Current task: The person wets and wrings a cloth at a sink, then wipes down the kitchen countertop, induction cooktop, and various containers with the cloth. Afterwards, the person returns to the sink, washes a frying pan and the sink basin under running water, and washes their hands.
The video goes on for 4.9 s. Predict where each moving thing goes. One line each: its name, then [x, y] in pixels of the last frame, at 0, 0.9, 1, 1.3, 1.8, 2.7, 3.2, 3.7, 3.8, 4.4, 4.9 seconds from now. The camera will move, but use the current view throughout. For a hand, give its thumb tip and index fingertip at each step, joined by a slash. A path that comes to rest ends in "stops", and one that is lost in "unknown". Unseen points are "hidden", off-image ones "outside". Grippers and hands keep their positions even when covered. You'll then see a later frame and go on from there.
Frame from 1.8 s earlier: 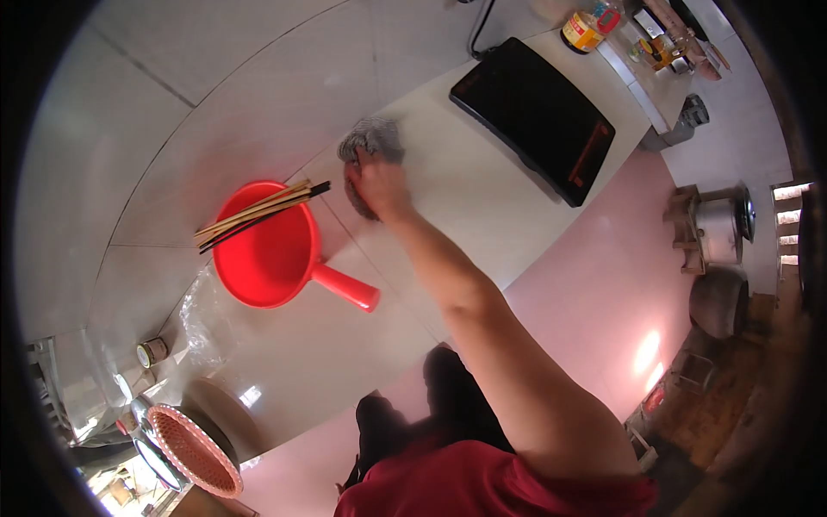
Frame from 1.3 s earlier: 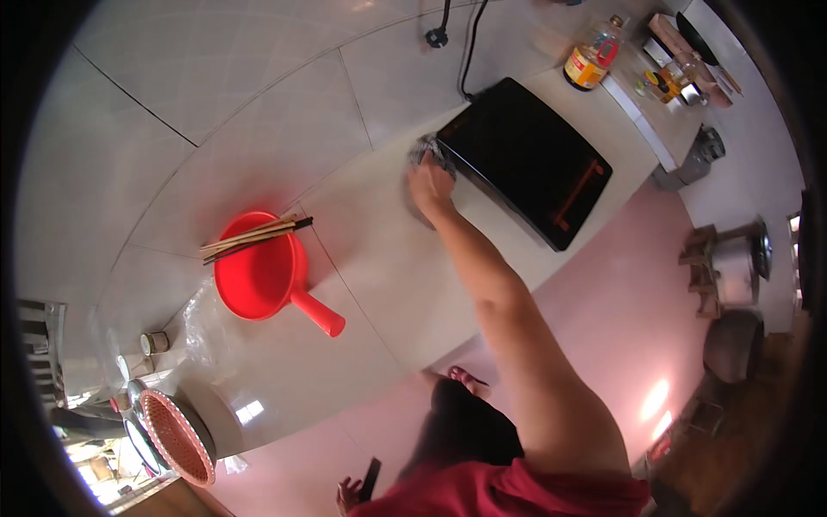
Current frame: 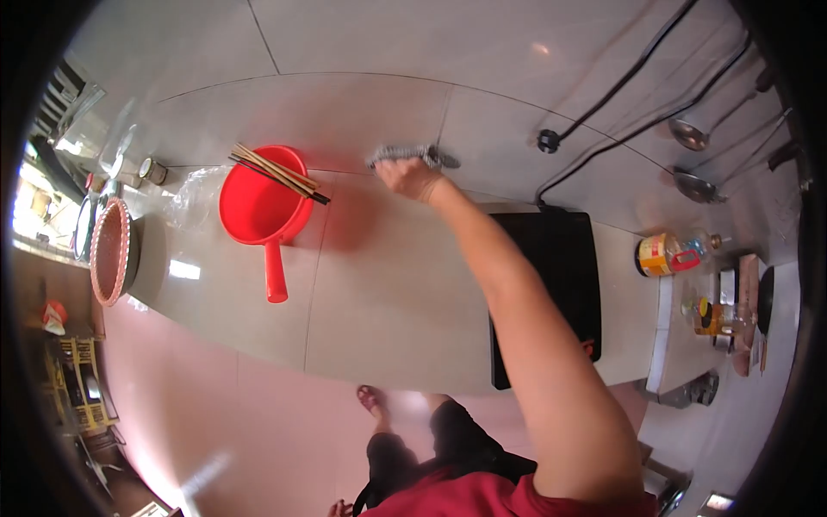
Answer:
grey striped cloth: [413, 156] [509, 258] [502, 280] [563, 243] [599, 267] [448, 423] [471, 435] [529, 420] [548, 422] [653, 278] [600, 246]
black induction cooktop: [553, 291] [553, 291] [553, 291] [553, 291] [553, 291] [553, 291] [553, 291] [553, 291] [553, 291] [553, 291] [528, 291]
right hand: [391, 175]/[386, 170] [525, 262]/[531, 258] [522, 270]/[527, 265] [563, 260]/[568, 258] [611, 273]/[611, 255] [442, 434]/[435, 415] [514, 441]/[484, 414] [534, 474]/[552, 419] [552, 462]/[578, 409] [659, 263]/[663, 252] [591, 254]/[588, 250]

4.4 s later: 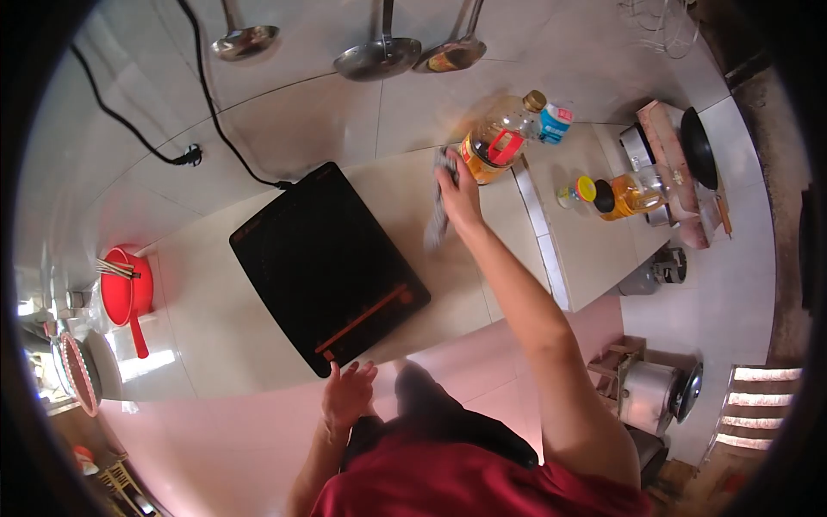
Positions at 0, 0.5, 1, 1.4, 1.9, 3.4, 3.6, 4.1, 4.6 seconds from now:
grey striped cloth: [441, 196] [369, 189] [366, 167] [436, 177] [407, 187] [481, 334] [560, 314] [629, 244] [636, 147]
black induction cooktop: [328, 266] [310, 271] [244, 292] stops
left hand: [329, 364]/[358, 358] [283, 368]/[304, 358] [222, 378]/[243, 375] [242, 409]/[263, 399] [302, 473]/[321, 470] [328, 419]/[333, 419] [341, 421]/[341, 417] [410, 442]/[408, 441] [653, 238]/[649, 214]
right hand: [436, 175]/[445, 158] [358, 204]/[355, 201] [367, 174]/[370, 169] [431, 158]/[439, 156] [385, 186]/[389, 178] [492, 347]/[490, 336] [565, 330]/[566, 317] [627, 248]/[631, 247] [633, 155]/[637, 150]

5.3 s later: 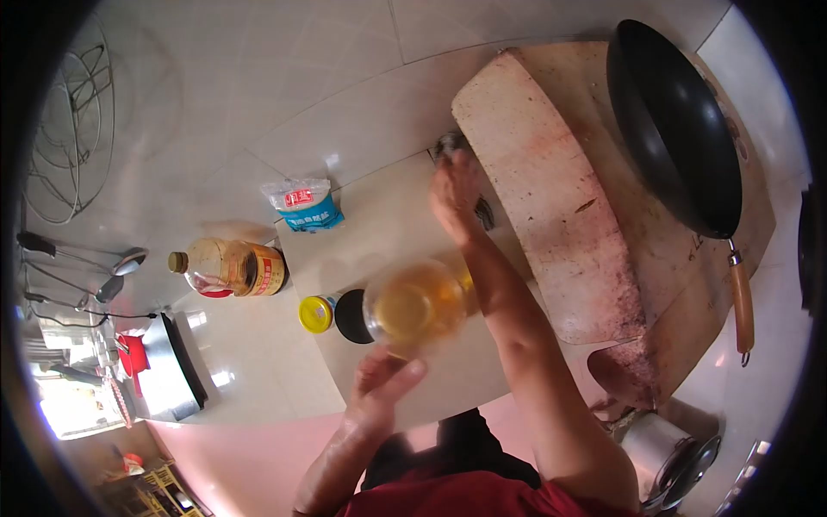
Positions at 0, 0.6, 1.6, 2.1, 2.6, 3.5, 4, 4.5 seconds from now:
grey striped cloth: [459, 168] [465, 283] [375, 226] [361, 197] [415, 345] [329, 423] [287, 327] [252, 412]
clear bottle of yellow cooking oil: [417, 304] [383, 192] [437, 178] stops
jar with black lid: [354, 317] [354, 317] [354, 317] [384, 319] [376, 245] [391, 252] stops
small jar with yellow lid: [318, 313] [318, 313] [318, 313] [333, 329] [330, 270] [343, 267] stops
left hand: [418, 365]/[423, 346] [383, 238]/[385, 242] [382, 346]/[339, 297] [381, 345]/[349, 298] [377, 287]/[335, 242] [262, 399]/[254, 391] [292, 449]/[283, 443] outside
right hand: [434, 173]/[435, 160] [460, 304]/[455, 285] [368, 245]/[364, 228] [360, 220]/[360, 204] [414, 359]/[408, 343] [336, 434]/[331, 427] [298, 349]/[291, 333] [265, 425]/[253, 413]

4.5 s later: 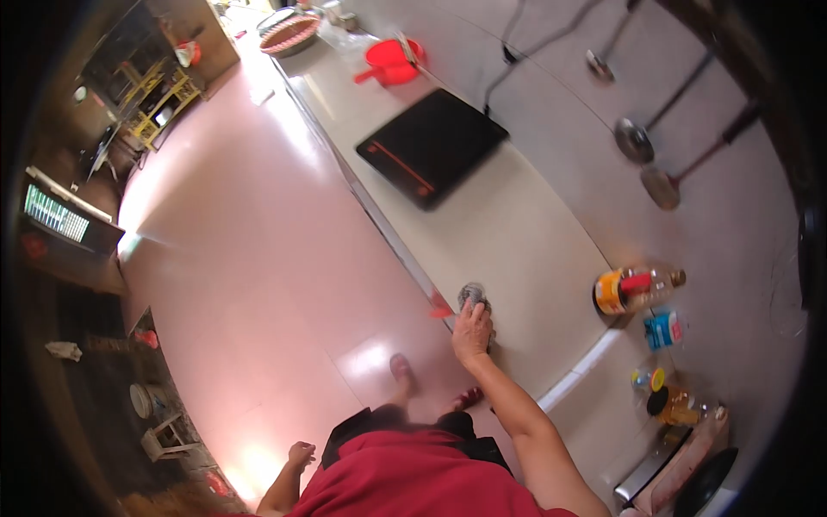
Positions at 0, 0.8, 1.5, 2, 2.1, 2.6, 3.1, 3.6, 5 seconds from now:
grey striped cloth: [473, 300] [414, 246] [323, 102] [308, 79] [319, 63] [305, 64] [256, 63] [276, 32] [262, 24]
large upturned steel lid: [278, 18] [278, 18] [278, 18] [278, 18] [278, 18] [278, 18] [278, 18] [275, 21] [246, 21]
left hand: [313, 447]/[311, 447] [271, 346]/[272, 349] [211, 266]/[213, 271] [216, 113]/[219, 118] [227, 89]/[230, 94] [266, 44]/[265, 47] [249, 48]/[254, 52] [261, 31]/[264, 34] [230, 30]/[232, 32]
right hand: [462, 319]/[473, 302] [405, 263]/[411, 243] [317, 107]/[326, 99] [315, 65]/[321, 62] [323, 54]/[329, 50] [311, 59]/[318, 53] [257, 61]/[261, 61] [271, 36]/[276, 31] [257, 26]/[261, 24]

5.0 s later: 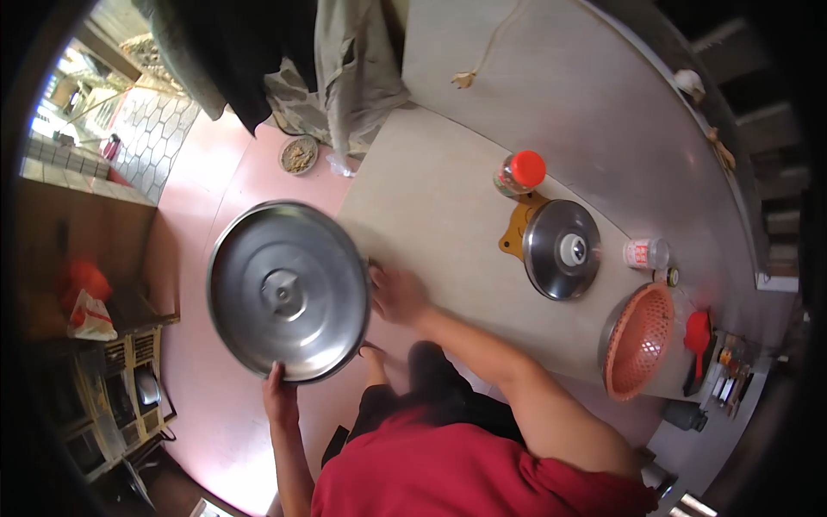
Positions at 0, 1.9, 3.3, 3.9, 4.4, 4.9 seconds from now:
grey striped cloth: [377, 274] hidden hidden [151, 419] [171, 469] [141, 474]
large upturned steel lid: [288, 292] [404, 239] [404, 239] hidden hidden hidden

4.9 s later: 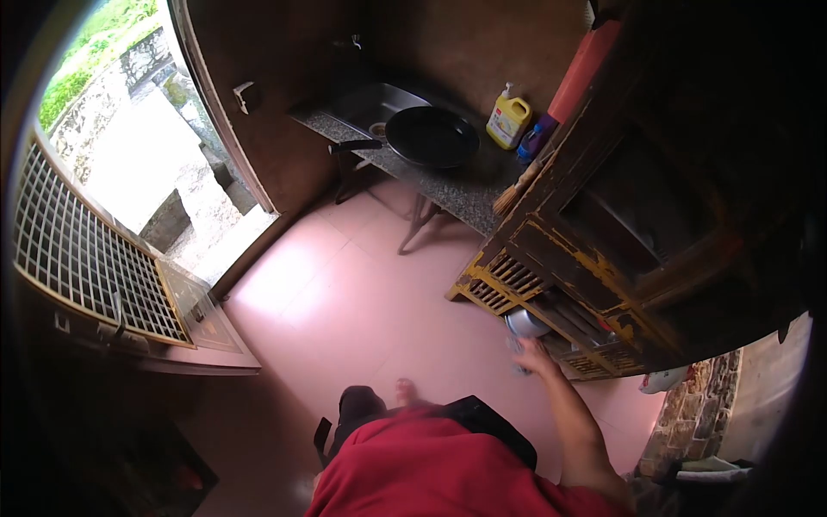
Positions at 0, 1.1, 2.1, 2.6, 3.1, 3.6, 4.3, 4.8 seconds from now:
grey striped cloth: [519, 352] [432, 137] [422, 124] [428, 96] [429, 94] [427, 118] [433, 144] [496, 130]
left hand: [317, 476]/[316, 470] [406, 99]/[405, 109] [414, 91]/[426, 109] [429, 96]/[441, 99] [437, 92]/[437, 97] [433, 120]/[425, 116] [433, 131]/[443, 121] [388, 133]/[385, 116]
right hand: [516, 358]/[519, 344] [444, 141]/[448, 135] [435, 144]/[440, 132] [435, 83]/[432, 81] [436, 83]/[435, 84] [436, 112]/[437, 117] [446, 151]/[444, 154] [503, 116]/[511, 121]

